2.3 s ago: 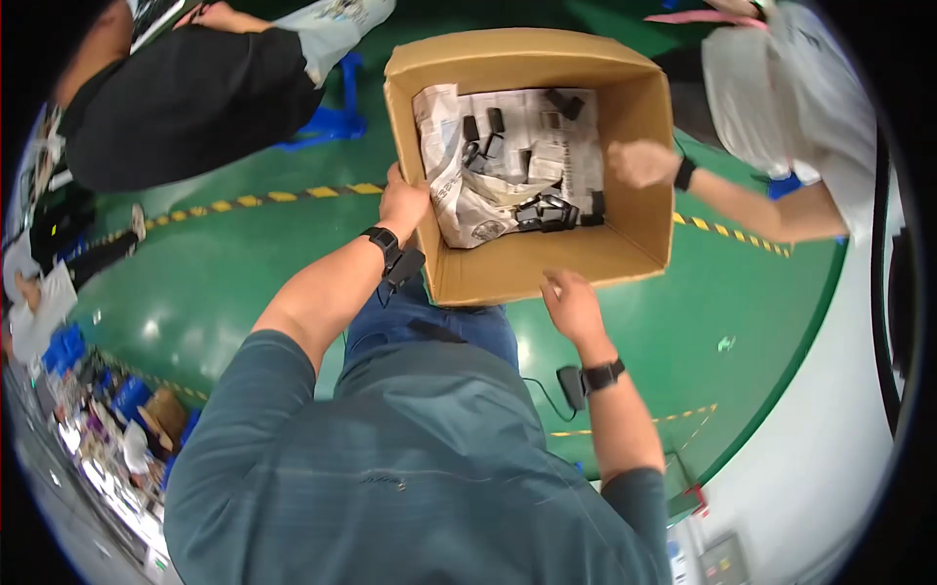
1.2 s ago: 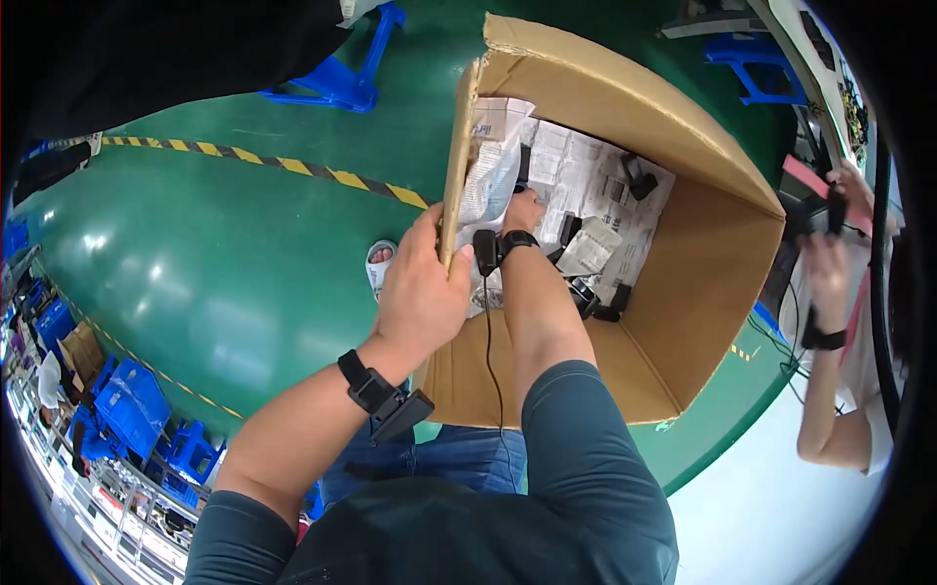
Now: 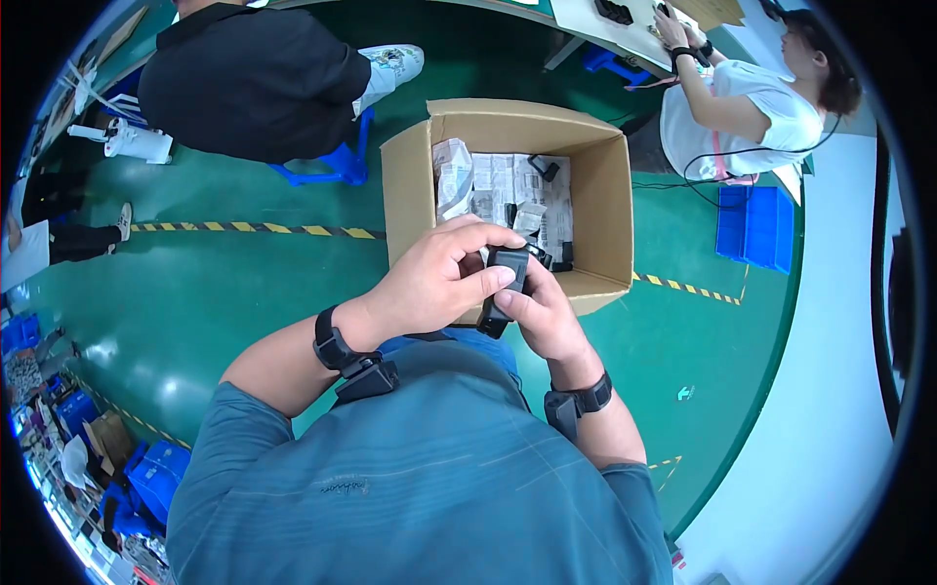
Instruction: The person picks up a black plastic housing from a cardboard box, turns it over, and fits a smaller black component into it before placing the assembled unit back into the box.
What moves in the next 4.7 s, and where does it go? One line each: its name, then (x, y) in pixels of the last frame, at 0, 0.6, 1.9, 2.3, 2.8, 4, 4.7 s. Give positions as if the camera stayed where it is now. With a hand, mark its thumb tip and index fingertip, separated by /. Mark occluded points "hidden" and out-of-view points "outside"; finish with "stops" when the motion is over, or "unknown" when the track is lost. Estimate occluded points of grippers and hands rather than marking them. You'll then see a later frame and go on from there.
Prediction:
black plastic housing: (507, 269) (526, 279) (553, 242) (614, 134) (655, 107) (652, 94) (694, 85)
black plastic housing: (493, 317) (506, 322) (554, 305) (590, 269) (589, 287) (593, 291) (600, 290)
left hand: (503, 275)/(514, 248) (516, 284)/(535, 258) (562, 225)/(569, 207) (621, 120)/(615, 102) (662, 98)/(653, 81) (664, 90)/(657, 77) (700, 83)/(683, 73)
right hand: (494, 294)/(485, 256) (509, 303)/(521, 270) (550, 268)/(540, 261) (587, 246)/(589, 249) (586, 267)/(588, 271) (595, 268)/(594, 276) (604, 270)/(600, 279)

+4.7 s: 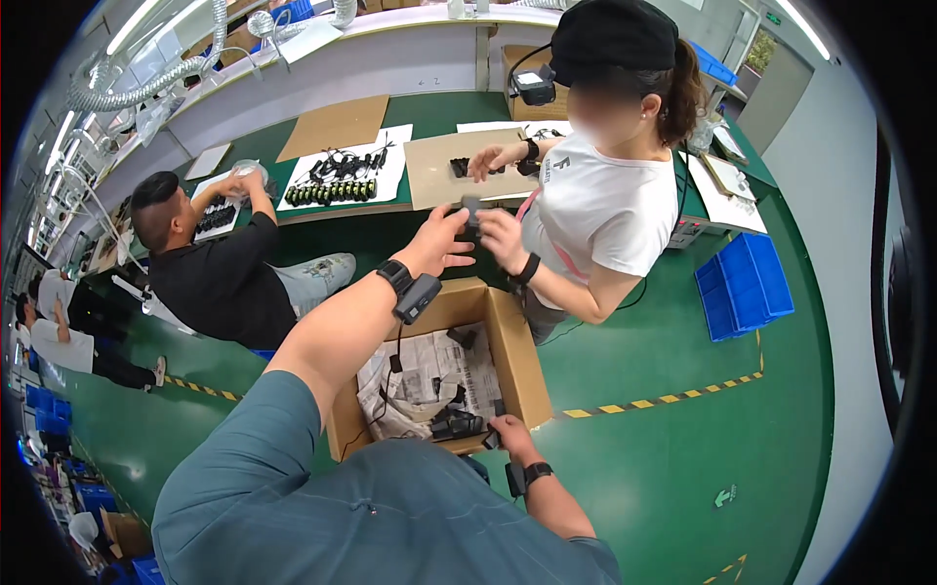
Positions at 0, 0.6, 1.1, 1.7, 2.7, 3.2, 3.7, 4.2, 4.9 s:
black plastic housing: (492, 437) (344, 376) (251, 394) (276, 405) (286, 405) (297, 414) (323, 419) (346, 399) (419, 380)
left hand: (465, 213)/(463, 211) (346, 392)/(357, 360) (239, 403)/(249, 384) (256, 412)/(274, 396) (272, 423)/(271, 417) (287, 425)/(284, 424) (305, 436)/(310, 435) (331, 416)/(338, 403) (351, 370)/(337, 360)
right hand: (490, 418)/(492, 427) (356, 362)/(364, 349) (255, 408)/(270, 362) (278, 419)/(295, 375) (304, 415)/(309, 372) (316, 422)/(318, 389) (341, 426)/(346, 394) (374, 400)/(374, 393) (433, 378)/(436, 381)

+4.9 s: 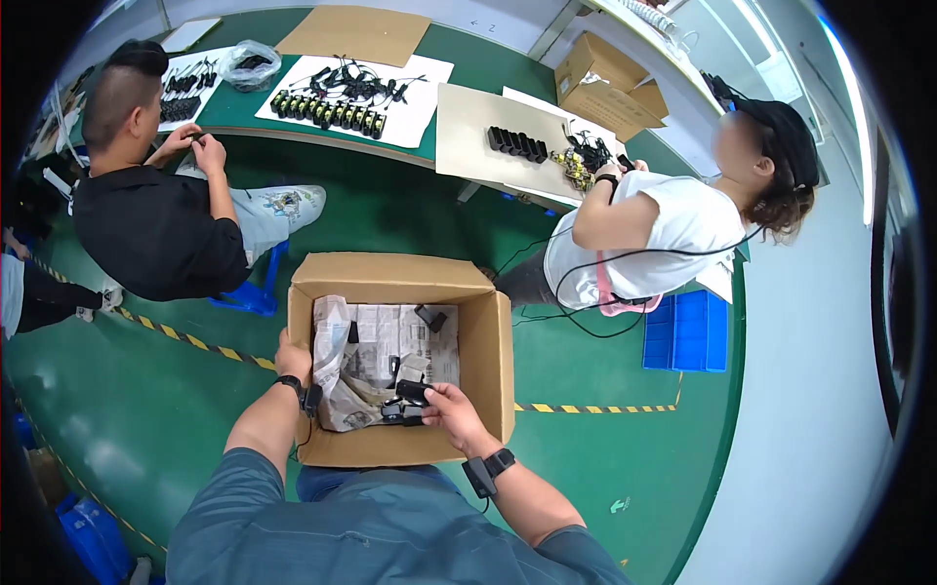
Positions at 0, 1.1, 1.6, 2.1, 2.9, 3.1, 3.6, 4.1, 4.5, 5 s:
black plastic housing: (414, 392) (442, 212) (467, 137) stops
black plastic housing: hidden hidden hidden hidden hidden hidden hidden (412, 361) (362, 383) (313, 445)
black plastic housing: hidden hidden hidden hidden hidden hidden hidden (427, 344) (408, 377) (355, 471)
crumpled newspaper piece: (392, 380) (392, 380) (392, 380) (392, 380) (392, 380) (374, 351) (387, 336) stops
left hand: (306, 340)/(289, 323) (296, 350)/(286, 336) (303, 351)/(293, 337) (306, 346)/(296, 333) (301, 342)/(294, 330) (294, 343)/(287, 332) (297, 342)/(289, 331) (299, 341)/(290, 330) (339, 380)/(334, 347) (292, 452)/(318, 400)
right hand: (428, 389)/(428, 391) (452, 213)/(443, 223) (435, 227)/(432, 229) (422, 388)/(424, 383) (341, 343)/(344, 341) (378, 334)/(385, 333) (427, 320)/(441, 313) (420, 347)/(417, 346) (357, 408)/(364, 390) (347, 479)/(344, 450)

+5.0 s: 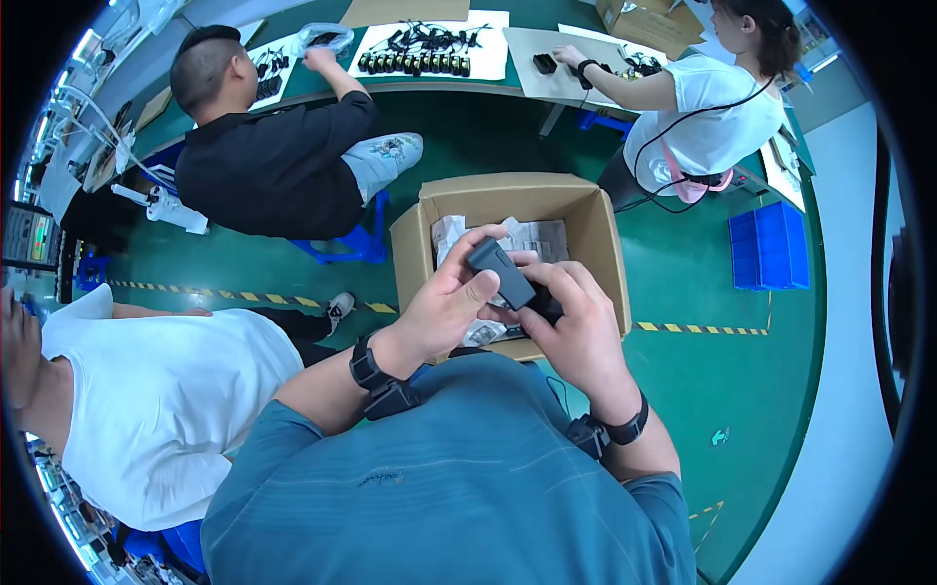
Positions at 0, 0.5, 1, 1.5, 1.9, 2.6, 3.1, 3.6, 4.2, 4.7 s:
black plastic housing: (501, 273) (541, 274) (563, 271) (545, 246) (520, 255) (529, 255) (536, 264) (592, 292) (600, 304) (581, 278)
black plastic housing: (540, 300) (577, 301) (596, 297) (600, 298) (591, 312) (593, 305) (614, 293) (631, 285) (619, 286) (611, 285)
black plastic housing: hidden hidden hidden (621, 294) (616, 338) (616, 334) (622, 334) (628, 330) (610, 333) (613, 322)
left hand: (489, 270)/(502, 229) (545, 279)/(540, 231) (569, 272)/(559, 230) (524, 225)/(533, 207) (504, 218)/(540, 218) (504, 215)/(546, 214) (516, 224)/(555, 225) (619, 330)/(631, 259) (613, 329)/(630, 276) (609, 306)/(613, 259)
right hand: (530, 315)/(532, 275) (563, 314)/(566, 277) (586, 311)/(587, 274) (594, 304)/(598, 271) (593, 319)/(589, 278) (596, 317)/(591, 272) (634, 286)/(611, 250) (647, 278)/(630, 237) (633, 281)/(606, 241) (629, 267)/(603, 235)

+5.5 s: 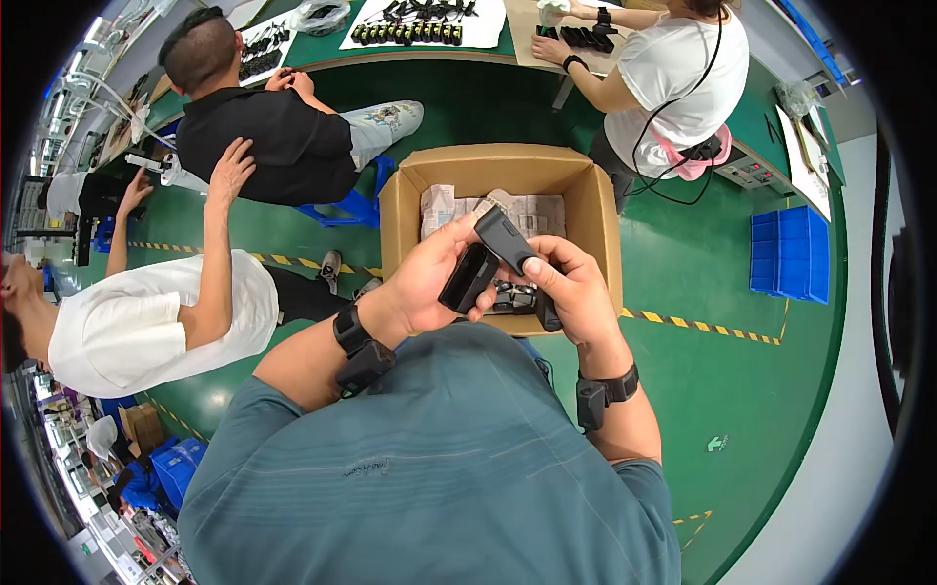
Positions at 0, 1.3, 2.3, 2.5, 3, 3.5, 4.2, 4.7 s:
black plastic housing: (468, 278) (471, 279) (448, 237) (448, 236) (449, 246) (449, 255) (439, 264) (446, 263)
black plastic housing: (507, 240) (510, 241) (501, 255) (505, 257) (507, 259) (506, 260) (501, 232) (497, 241)
black plastic housing: (548, 310) (548, 311) (549, 310) (546, 314) (549, 308) (547, 307) (537, 295) (532, 298)
left hand: (464, 210)/(511, 245) (470, 213)/(510, 246) (480, 233)/(479, 220) (482, 237)/(487, 228) (483, 244)/(488, 234) (482, 237)/(487, 240) (456, 212)/(471, 213) (478, 222)/(487, 205)
right hand: (526, 262)/(518, 250) (528, 262)/(519, 251) (519, 271)/(523, 260) (526, 268)/(524, 265) (523, 277)/(530, 265) (522, 272)/(529, 261) (519, 248)/(520, 238) (523, 244)/(510, 244)

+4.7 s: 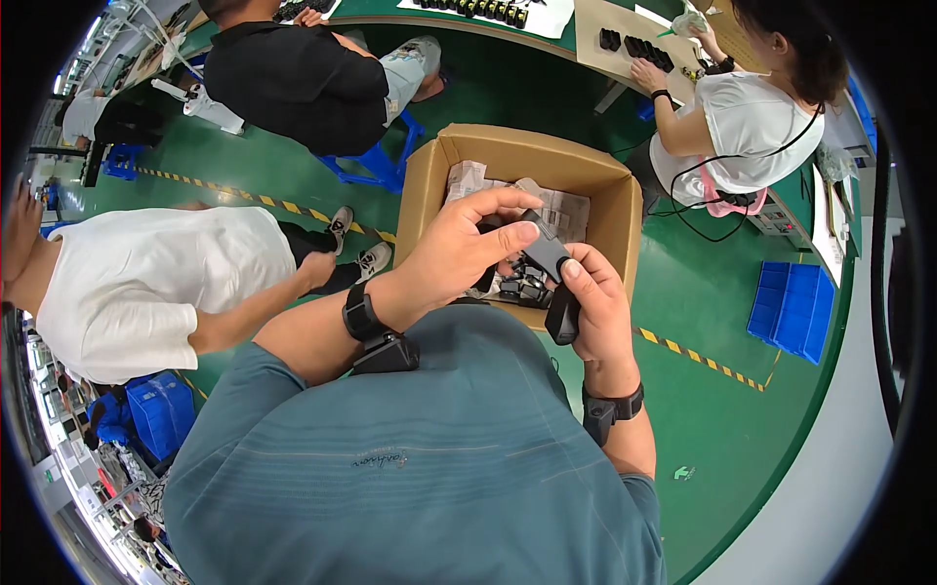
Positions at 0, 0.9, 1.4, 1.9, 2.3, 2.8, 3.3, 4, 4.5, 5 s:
black plastic housing: (488, 260) (481, 250) (504, 281) (514, 309) (507, 303) (508, 304) (503, 295) (494, 279) (503, 319) (523, 338)
black plastic housing: (543, 249) (513, 228) (527, 302) (536, 335) (530, 324) (532, 321) (523, 318) (517, 297) (522, 347) (539, 363)
black plastic housing: (564, 313) (561, 295) (587, 278) (595, 295) (585, 287) (587, 290) (581, 289) (576, 258) (588, 302) (597, 317)
left hand: (530, 227)/(541, 210) (511, 215)/(518, 195) (521, 303)/(557, 277) (522, 331)/(568, 316) (516, 322)/(561, 305) (518, 320)/(562, 305) (512, 314)/(556, 298) (503, 292)/(547, 275) (516, 339)/(556, 317) (535, 355)/(573, 335)
right hand: (568, 258)/(552, 253) (557, 264)/(566, 240) (614, 250)/(605, 230) (627, 271)/(612, 256) (613, 268)/(597, 251) (615, 275)/(603, 256) (607, 275)/(597, 258) (589, 272)/(587, 237) (586, 319)/(589, 327) (592, 329)/(600, 338)

